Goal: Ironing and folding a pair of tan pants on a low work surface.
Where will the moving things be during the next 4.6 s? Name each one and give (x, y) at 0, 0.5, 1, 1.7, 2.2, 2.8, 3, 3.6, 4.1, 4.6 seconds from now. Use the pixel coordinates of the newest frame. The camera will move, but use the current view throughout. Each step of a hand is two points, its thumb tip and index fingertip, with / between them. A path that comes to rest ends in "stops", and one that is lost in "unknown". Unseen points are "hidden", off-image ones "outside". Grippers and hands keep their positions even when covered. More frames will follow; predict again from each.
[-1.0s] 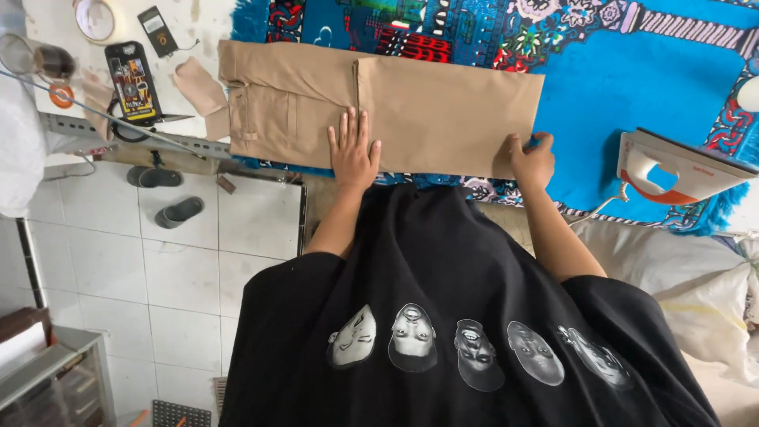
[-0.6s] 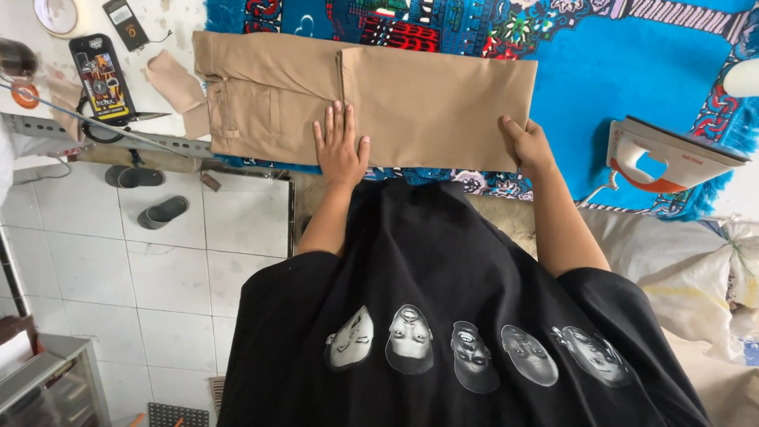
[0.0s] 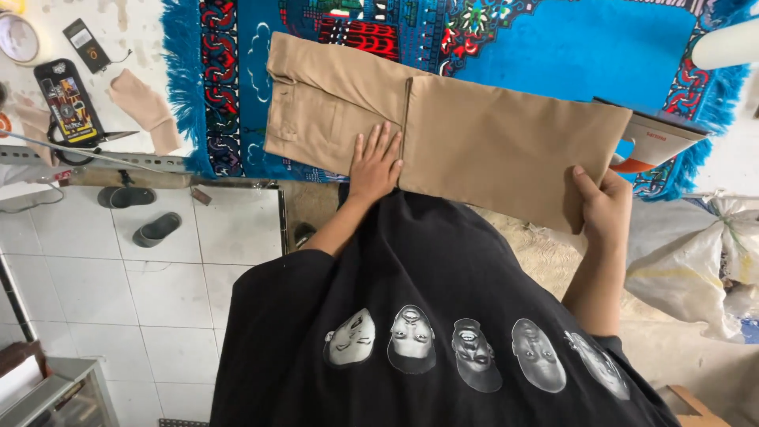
tan pants: (441, 133) (374, 113) (365, 118) (359, 115) (360, 112) (360, 112) (360, 112) (360, 108) (363, 115) (432, 100)
left hand: (402, 160)/(399, 130) (393, 126)/(401, 106) (317, 83)/(316, 80) (298, 65)/(292, 63) (304, 68)/(276, 37) (337, 79)/(334, 40) (336, 78)/(334, 39) (302, 98)/(272, 66) (313, 86)/(294, 82) (356, 108)/(347, 104)
right hand: (575, 169)/(579, 181) (388, 170)/(395, 147) (395, 131)/(404, 100) (367, 127)/(377, 95) (370, 119)/(395, 87) (399, 85)/(427, 60) (397, 84)/(426, 57) (393, 142)/(425, 120) (430, 132)/(432, 139) (516, 97)/(524, 97)

